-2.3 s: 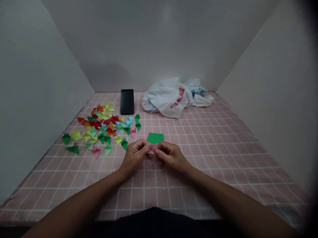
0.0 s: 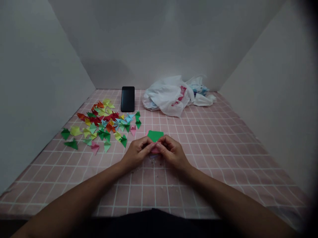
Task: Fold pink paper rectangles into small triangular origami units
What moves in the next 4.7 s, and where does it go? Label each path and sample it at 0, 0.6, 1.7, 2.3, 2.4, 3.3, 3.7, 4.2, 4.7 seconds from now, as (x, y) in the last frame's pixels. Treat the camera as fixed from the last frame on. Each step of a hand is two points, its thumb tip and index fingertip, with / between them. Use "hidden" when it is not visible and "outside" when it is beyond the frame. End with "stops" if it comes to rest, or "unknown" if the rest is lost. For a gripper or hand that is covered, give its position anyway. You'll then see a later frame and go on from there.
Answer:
pink origami paper: (155, 149) (156, 148) (156, 145) (154, 139) (154, 140) (154, 143) (154, 143) (154, 145) (155, 148)
left hand: (155, 144)/(152, 150) (157, 146)/(153, 151) (156, 146)/(151, 152) (156, 142)/(151, 144) (157, 144)/(153, 144) (157, 144)/(155, 147) (156, 144)/(154, 148) (156, 146)/(154, 143) (154, 148)/(154, 148)

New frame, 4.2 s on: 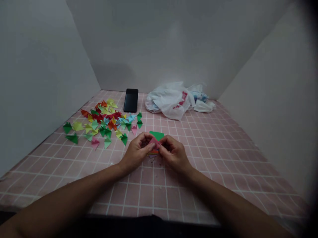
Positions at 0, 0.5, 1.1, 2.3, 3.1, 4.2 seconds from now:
left hand: (157, 144)/(155, 140) (155, 145)/(155, 145) (156, 146)/(155, 143) (156, 143)/(155, 143) (155, 141)/(153, 149) (156, 144)/(154, 146)

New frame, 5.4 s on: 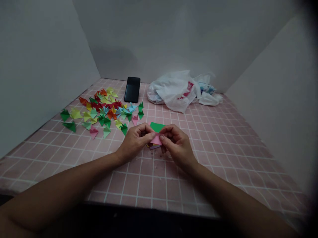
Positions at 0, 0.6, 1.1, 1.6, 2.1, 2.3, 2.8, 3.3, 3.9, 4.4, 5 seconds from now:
right hand: (158, 135)/(161, 135) (158, 138)/(160, 137) (158, 138)/(161, 138) (159, 135)/(161, 135) (160, 137)/(161, 137) (160, 137)/(161, 138) (162, 132)/(160, 134) (156, 137)/(160, 141) (157, 137)/(161, 142) (157, 140)/(159, 145) (155, 136)/(158, 143)

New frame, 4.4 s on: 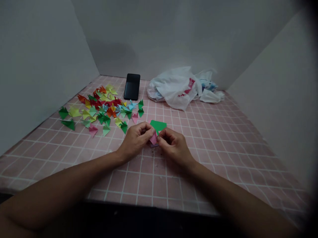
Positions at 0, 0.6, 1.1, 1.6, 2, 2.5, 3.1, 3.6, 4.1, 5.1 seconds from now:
pink origami paper: (154, 138) (153, 137) (152, 138) (152, 138) (155, 133) (155, 129) (156, 131) (155, 132) (156, 135) (159, 128)
left hand: (157, 130)/(154, 136) (158, 129)/(154, 135) (156, 129)/(152, 136) (156, 129)/(153, 136) (160, 128)/(155, 135) (162, 134)/(158, 133) (162, 136)/(157, 135) (161, 138)/(156, 138) (161, 142)/(157, 141) (160, 133)/(156, 132)
right hand: (157, 138)/(160, 143) (156, 134)/(159, 141) (153, 136)/(158, 143) (153, 136)/(158, 141) (157, 132)/(160, 137) (158, 132)/(162, 136) (158, 131)/(162, 136) (157, 133)/(161, 136) (158, 131)/(163, 137) (160, 131)/(164, 136)

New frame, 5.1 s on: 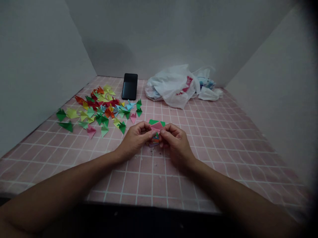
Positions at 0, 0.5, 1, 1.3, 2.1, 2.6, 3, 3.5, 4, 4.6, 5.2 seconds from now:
left hand: (158, 132)/(154, 132) (156, 131)/(153, 130) (155, 130)/(151, 132) (155, 131)/(151, 132) (156, 133)/(150, 134) (154, 130)/(146, 124) (156, 130)/(150, 123) (155, 133)/(149, 127) (156, 131)/(151, 126) (159, 133)/(153, 132) (158, 134)/(153, 132)
right hand: (158, 130)/(162, 135) (158, 129)/(160, 134) (157, 131)/(160, 137) (157, 132)/(160, 138) (154, 133)/(157, 138) (155, 132)/(158, 136) (155, 132)/(158, 136) (157, 129)/(160, 136) (157, 129)/(159, 133) stops

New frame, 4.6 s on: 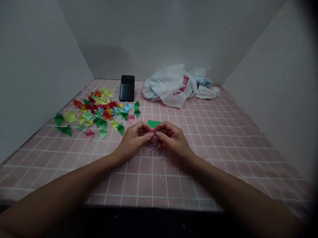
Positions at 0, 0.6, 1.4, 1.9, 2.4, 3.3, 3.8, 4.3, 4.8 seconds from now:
left hand: (157, 133)/(151, 133) (156, 134)/(152, 133) (154, 134)/(151, 132) (154, 135)/(152, 134) (153, 135)/(153, 135) (153, 131)/(149, 126) (156, 132)/(151, 129) (157, 134)/(151, 132) (156, 134)/(153, 135)

